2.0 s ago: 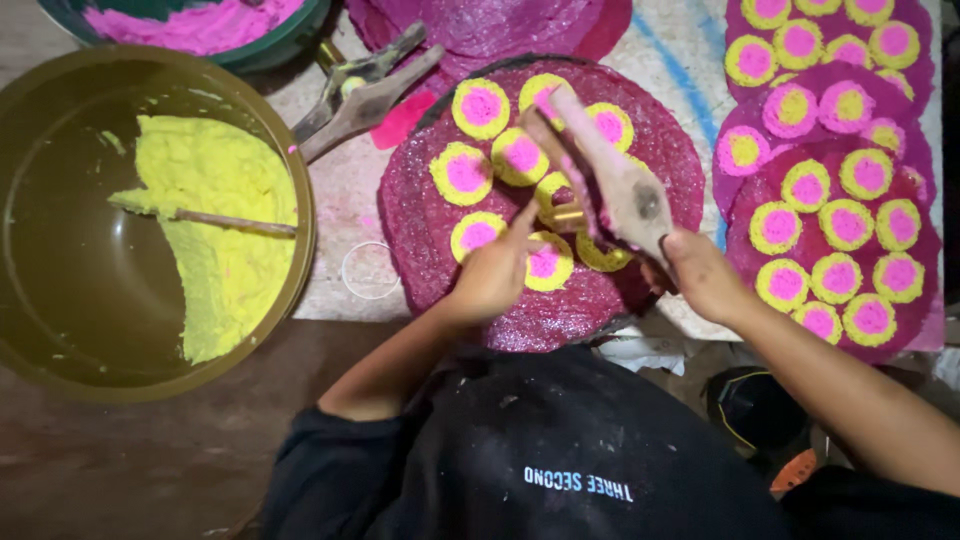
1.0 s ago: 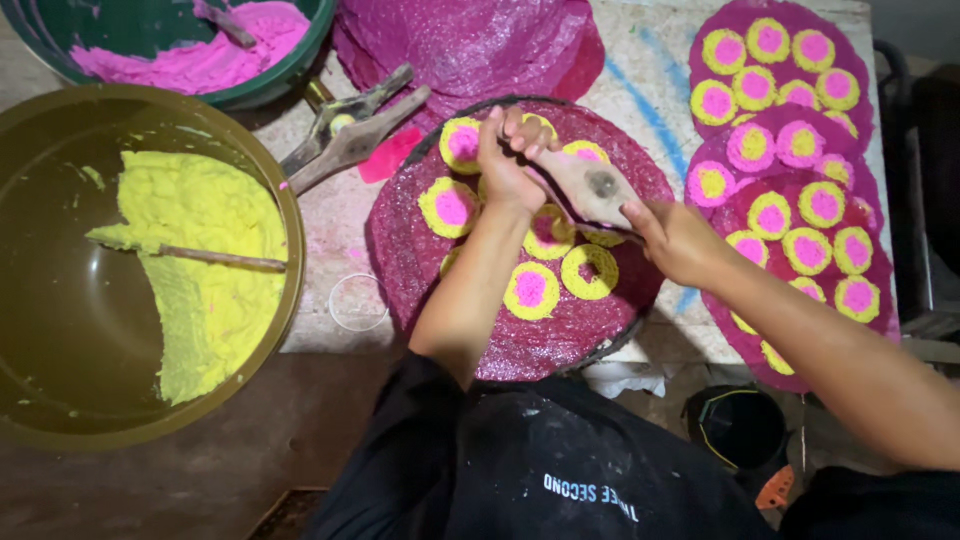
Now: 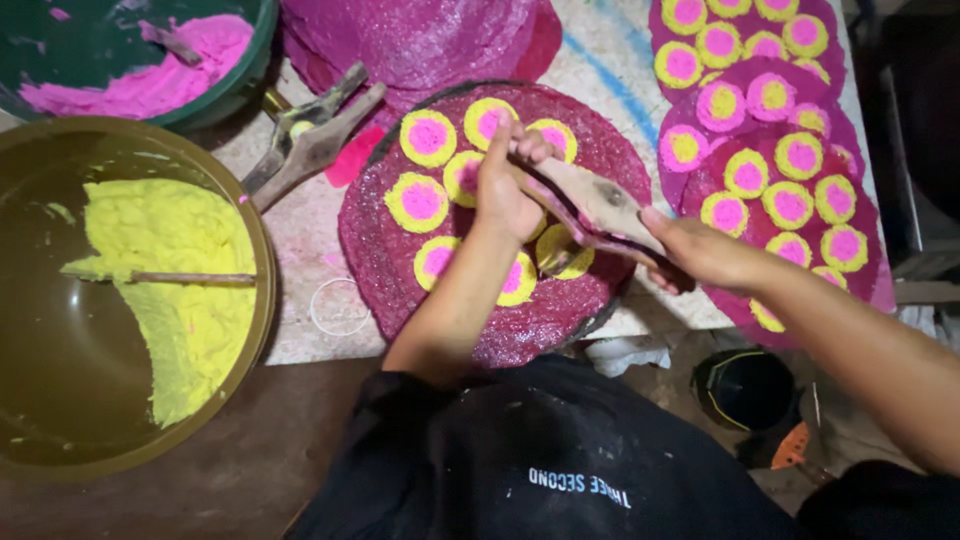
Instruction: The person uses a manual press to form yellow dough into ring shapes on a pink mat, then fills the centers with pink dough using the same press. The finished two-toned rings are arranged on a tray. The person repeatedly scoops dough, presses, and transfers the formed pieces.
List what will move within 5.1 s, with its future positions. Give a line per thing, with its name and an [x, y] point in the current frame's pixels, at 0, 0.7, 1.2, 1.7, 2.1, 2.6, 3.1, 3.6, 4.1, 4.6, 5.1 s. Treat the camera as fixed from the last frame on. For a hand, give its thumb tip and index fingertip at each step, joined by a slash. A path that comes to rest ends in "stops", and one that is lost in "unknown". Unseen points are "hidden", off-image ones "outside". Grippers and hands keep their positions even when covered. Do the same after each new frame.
wooden press with brass barrel and pink dough: [597, 207] [590, 202] [624, 163] [613, 156] [627, 146] [665, 99] [388, 5] [340, 30] stops
dark red round mat with two-toned dough rings: [502, 210] [502, 210] [502, 210] [502, 210] [502, 210] [502, 210] [502, 210] [502, 210] [502, 210] [470, 220] [568, 176]
left hand: [502, 117]/[516, 136] [514, 122]/[517, 147] [537, 70]/[542, 100] [536, 76]/[538, 100] [546, 130]/[566, 180] [472, 255]/[462, 193] [342, 339]/[342, 304] [342, 300]/[343, 272] [382, 267]/[360, 239] [359, 253]/[351, 256] [468, 134]/[457, 131]
right hand: [649, 212]/[653, 275] [631, 220]/[635, 245] [669, 181]/[677, 217] [652, 175]/[659, 197] [669, 177]/[666, 211] [698, 150]/[661, 178] [412, 67]/[436, 38] [490, 71]/[494, 37] [597, 179]/[602, 164] [575, 163]/[581, 150] [688, 77]/[688, 87]

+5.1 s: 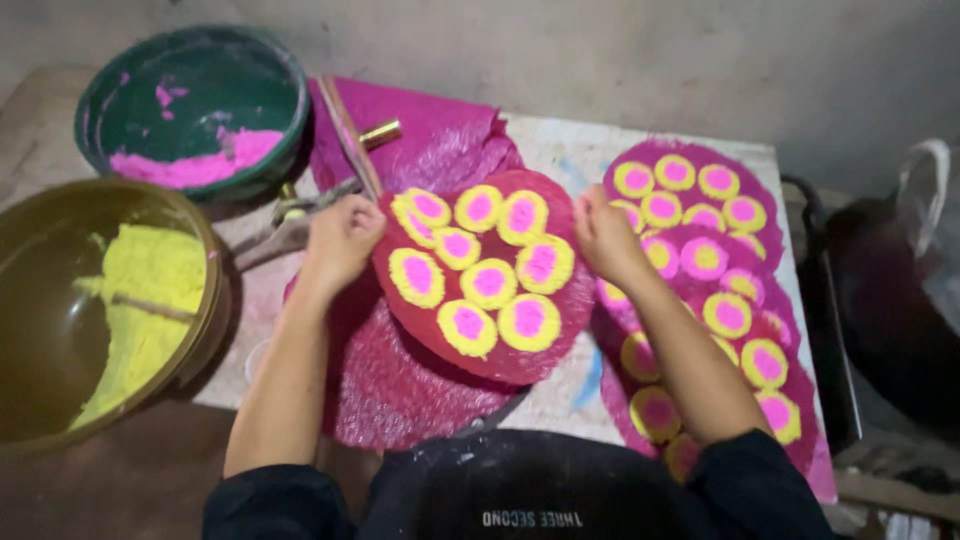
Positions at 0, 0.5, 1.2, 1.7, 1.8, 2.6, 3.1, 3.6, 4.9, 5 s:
dark red round mat with two-toned dough rings: [480, 273] [589, 196] [575, 191] stops
stack of bare pink-red round mats: [420, 360] [420, 360] [420, 360] [356, 331] [339, 331] [336, 301] [334, 320] [204, 299] [366, 294] [366, 294]
left hand: [381, 222]/[375, 219] [509, 163]/[496, 155] [285, 370]/[272, 365] [335, 383]/[311, 363] [335, 389]/[318, 362] [330, 381]/[288, 350] [303, 356]/[291, 340] [218, 265]/[213, 238] [243, 345]/[228, 319] [225, 359]/[212, 330]
right hand: [578, 205]/[583, 214] [684, 147]/[692, 144] [545, 327]/[559, 299] [454, 374]/[469, 330] [398, 405]/[404, 361] [362, 366]/[363, 346] [459, 305]/[478, 280] [539, 311]/[548, 288] [331, 226]/[320, 201] [315, 204]/[300, 181]

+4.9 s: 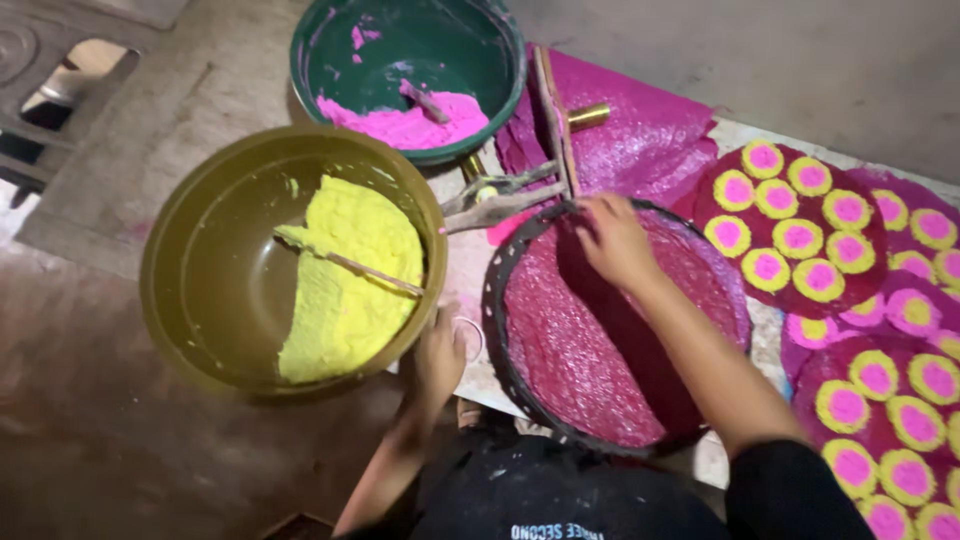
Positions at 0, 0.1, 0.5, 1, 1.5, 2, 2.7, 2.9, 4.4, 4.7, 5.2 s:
dark-stained wooden press with yellow dough: [492, 201] [492, 201] [488, 200] [658, 198] [610, 343] [582, 319] [574, 314] [589, 326] [562, 474] [496, 488] [268, 326]
thin white plastic ring: [463, 339] [463, 339] [459, 344] [564, 346] [546, 261] stops
left hand: [463, 332]/[455, 303] [440, 340]/[436, 310] [440, 346]/[431, 336] [537, 337]/[535, 329] [501, 245]/[565, 241] [477, 245]/[503, 257] [477, 239]/[498, 255] [496, 255]/[513, 270] [535, 488]/[573, 442] [465, 471]/[486, 453] [276, 368]/[305, 337]
right hand: [583, 232]/[581, 205] [554, 201]/[544, 174] [527, 206]/[517, 158] [716, 256]/[731, 212] [673, 367]/[649, 419] [625, 332]/[640, 379] [611, 332]/[613, 348] [626, 334]/[651, 380] [632, 498]/[621, 404] [554, 492]/[575, 462] [404, 190]/[362, 176]

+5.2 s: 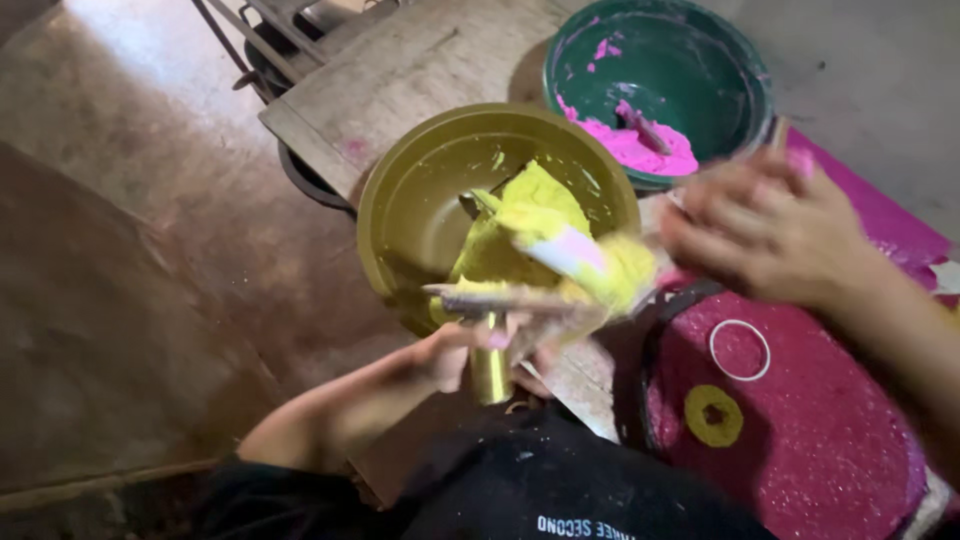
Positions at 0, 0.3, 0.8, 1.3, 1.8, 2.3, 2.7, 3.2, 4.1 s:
dark-stained wooden press with yellow dough: [502, 305] [409, 254] [406, 261] [411, 272] [406, 254] [504, 270] [481, 275] [453, 259] [505, 273]
long wooden spatula coated in yellow dough: [502, 210] [536, 232] [528, 228] [525, 265] [519, 304] [601, 240] [601, 274] [597, 269] [579, 282]
left hand: [502, 347]/[533, 331] [437, 249]/[422, 226] [436, 241]/[430, 216] [440, 247]/[418, 223] [429, 236]/[403, 211] [518, 279]/[521, 227] [495, 283]/[490, 230] [487, 265]/[470, 206] [513, 284]/[527, 238]
right hand: [690, 246]/[672, 220] [540, 248]/[552, 230] [553, 235]/[533, 226] [538, 277]/[533, 268] [586, 331]/[528, 299] [637, 256]/[589, 237] [673, 303]/[645, 284] [663, 298]/[631, 270] [608, 306]/[592, 285]

